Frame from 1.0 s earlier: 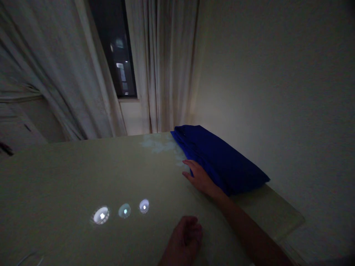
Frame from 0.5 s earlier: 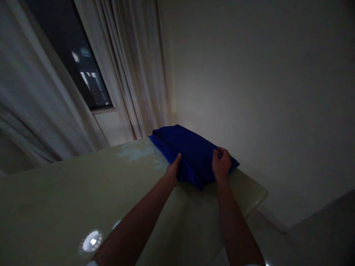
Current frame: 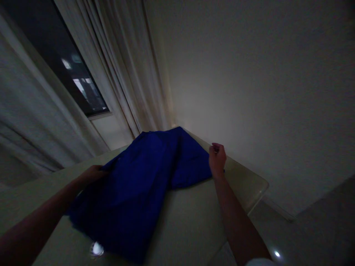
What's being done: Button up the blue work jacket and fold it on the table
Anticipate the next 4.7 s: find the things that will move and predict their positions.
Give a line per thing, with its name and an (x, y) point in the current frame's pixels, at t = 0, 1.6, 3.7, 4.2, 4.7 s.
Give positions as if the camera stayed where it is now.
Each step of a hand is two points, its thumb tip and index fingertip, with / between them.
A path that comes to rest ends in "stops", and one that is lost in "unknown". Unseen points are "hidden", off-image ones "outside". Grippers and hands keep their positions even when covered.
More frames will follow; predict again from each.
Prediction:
blue work jacket: hidden (182, 159) (108, 188) (104, 185) (93, 186)
blue work jacket: (191, 161) (92, 180) hidden hidden hidden
left hand: (113, 169)/(111, 170) (133, 157)/(132, 156) (62, 197)/(48, 203) unknown
right hand: (212, 146)/(212, 144) (201, 160)/(208, 156) (172, 159)/(175, 153) (151, 152)/(152, 149) (144, 149)/(148, 144)

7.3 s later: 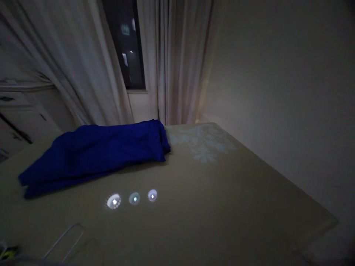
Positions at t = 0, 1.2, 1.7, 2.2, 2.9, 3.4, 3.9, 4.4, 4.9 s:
blue work jacket: (105, 151) (109, 147) (155, 189) (161, 196) (163, 181) (174, 148) (190, 202) (174, 185) (173, 184)

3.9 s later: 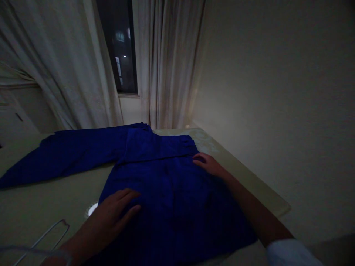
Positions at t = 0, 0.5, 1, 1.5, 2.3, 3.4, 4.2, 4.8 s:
blue work jacket: (175, 199) (161, 186) (160, 184) (163, 186) (163, 175) (165, 192) (164, 189) (161, 194)
left hand: (136, 209)/(141, 196) (153, 213)/(156, 189) (152, 211)/(156, 189) (151, 209)/(156, 190) (150, 212)/(156, 190) (149, 211)/(155, 191) (169, 257)/(179, 231) outside/(186, 241)
right hand: (192, 160)/(193, 159) (167, 136)/(170, 139) (126, 134)/(128, 125) (220, 127)/(223, 124) unknown

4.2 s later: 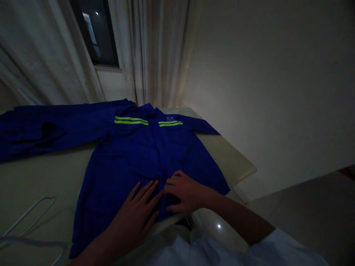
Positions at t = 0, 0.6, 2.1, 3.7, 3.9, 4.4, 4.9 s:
blue work jacket: (153, 163) (149, 166) (150, 163) (151, 162) (153, 160) (149, 153) (151, 149)
left hand: (157, 211)/(165, 192) (159, 217)/(171, 198) unknown
right hand: (166, 213)/(168, 197) (172, 193)/(173, 192) (154, 144)/(154, 143) (161, 148)/(157, 146) (162, 144)/(156, 144) (156, 126)/(151, 126) (157, 112)/(159, 107)

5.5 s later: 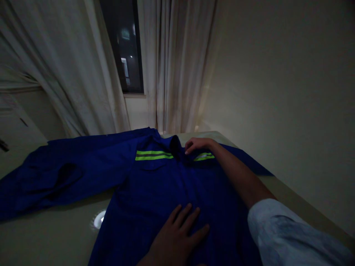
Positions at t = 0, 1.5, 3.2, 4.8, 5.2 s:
blue work jacket: (175, 196) (192, 223) (207, 225) (204, 237) (189, 177)
left hand: (201, 264)/(209, 226) (203, 195)/(199, 178) (136, 115)/(143, 119) (125, 257)/(150, 230) (145, 145)/(137, 140)

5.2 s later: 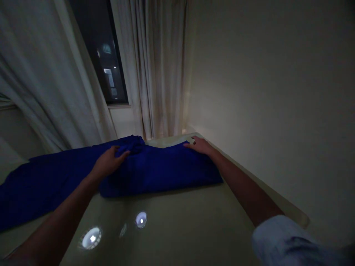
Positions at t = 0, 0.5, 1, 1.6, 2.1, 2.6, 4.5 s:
blue work jacket: (161, 170) (159, 166) (155, 164) (201, 176) (209, 153) (208, 159) (208, 159)
blue work jacket: (53, 181) (53, 181) (53, 181) (53, 181) (53, 181) (52, 191) (151, 261)
right hand: (187, 147)/(191, 137) (197, 141)/(195, 140) (165, 166)/(164, 153) (208, 167)/(204, 160) (198, 164)/(193, 159) (171, 170)/(167, 171) (200, 170)/(198, 168)

